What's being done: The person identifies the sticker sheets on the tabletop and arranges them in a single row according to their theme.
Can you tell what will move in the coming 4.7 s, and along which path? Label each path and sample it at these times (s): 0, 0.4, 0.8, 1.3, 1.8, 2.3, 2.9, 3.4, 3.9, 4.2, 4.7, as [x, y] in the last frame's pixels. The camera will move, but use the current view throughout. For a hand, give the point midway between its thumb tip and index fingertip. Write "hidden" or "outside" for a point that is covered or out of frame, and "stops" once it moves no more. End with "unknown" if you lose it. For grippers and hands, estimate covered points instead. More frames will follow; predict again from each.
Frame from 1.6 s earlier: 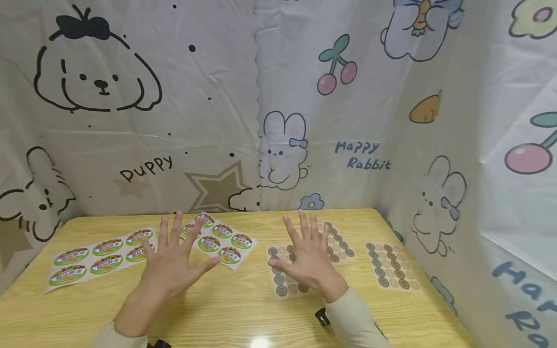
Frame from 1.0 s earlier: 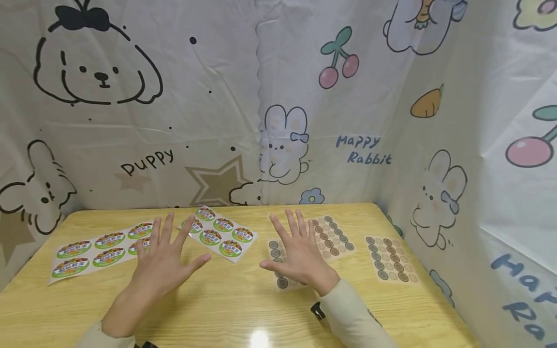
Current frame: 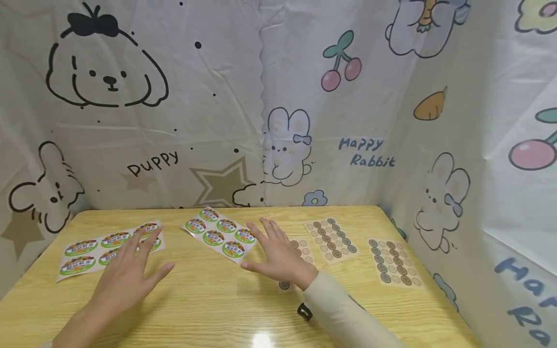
white sheet of green oval fruit stickers: [113, 248] [113, 248] [113, 248] [113, 248] [113, 248] [113, 248] [113, 248] [115, 253] [119, 266] [123, 272] [125, 275]
left hand: [171, 242] [159, 247] [143, 250] [117, 252] [101, 252] [87, 253] [79, 253] [81, 263] [85, 271] [90, 273] [95, 275]
right hand: [245, 240] [236, 243] [227, 242] [216, 243] [204, 246] [196, 250] [187, 253] [189, 257] [183, 262] [179, 268] [175, 270]

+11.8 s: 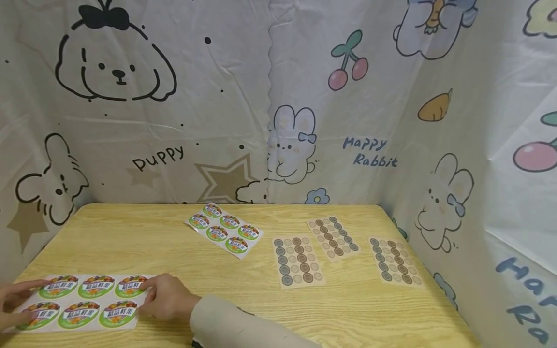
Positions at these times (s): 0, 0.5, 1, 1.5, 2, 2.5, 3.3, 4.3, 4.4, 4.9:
right hand: [139, 298] [139, 297] [146, 289] [168, 279] [189, 270] [209, 262] [229, 252] [239, 244] [240, 243] [246, 241]

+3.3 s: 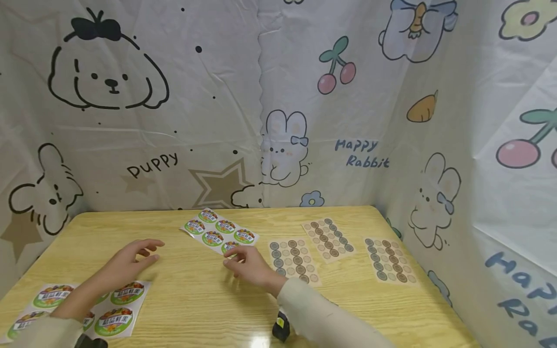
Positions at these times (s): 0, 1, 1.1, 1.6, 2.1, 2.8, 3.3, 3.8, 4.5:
white sheet of green oval fruit stickers: [219, 232] [218, 232] [219, 232] [218, 233] [218, 232] [218, 233] [218, 233] [215, 237] [215, 245]
left hand: [166, 248] [185, 240] [187, 239] [194, 232] [195, 229] [202, 227] [201, 231] [191, 233] [185, 247]
right hand: [225, 257] [234, 248] [236, 248] [242, 245] [241, 243] [241, 244] stops

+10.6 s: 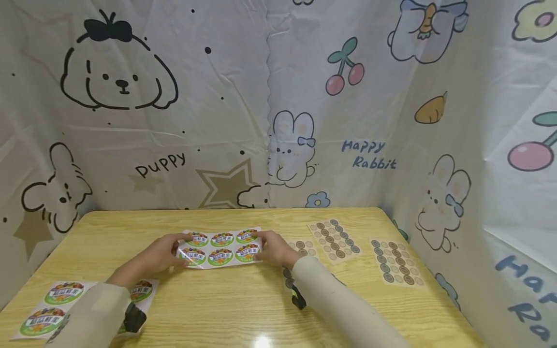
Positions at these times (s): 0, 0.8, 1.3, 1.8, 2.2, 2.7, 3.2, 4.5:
white sheet of green oval fruit stickers: [221, 247] [218, 256] [219, 260] [220, 267] [219, 272] [216, 277] [217, 276] [207, 295]
left hand: [194, 248] [192, 254] [192, 259] [190, 267] [188, 271] [184, 275] [185, 274] [173, 289]
right hand: [253, 243] [252, 249] [254, 254] [256, 262] [256, 266] [254, 272] [254, 274] [246, 289]

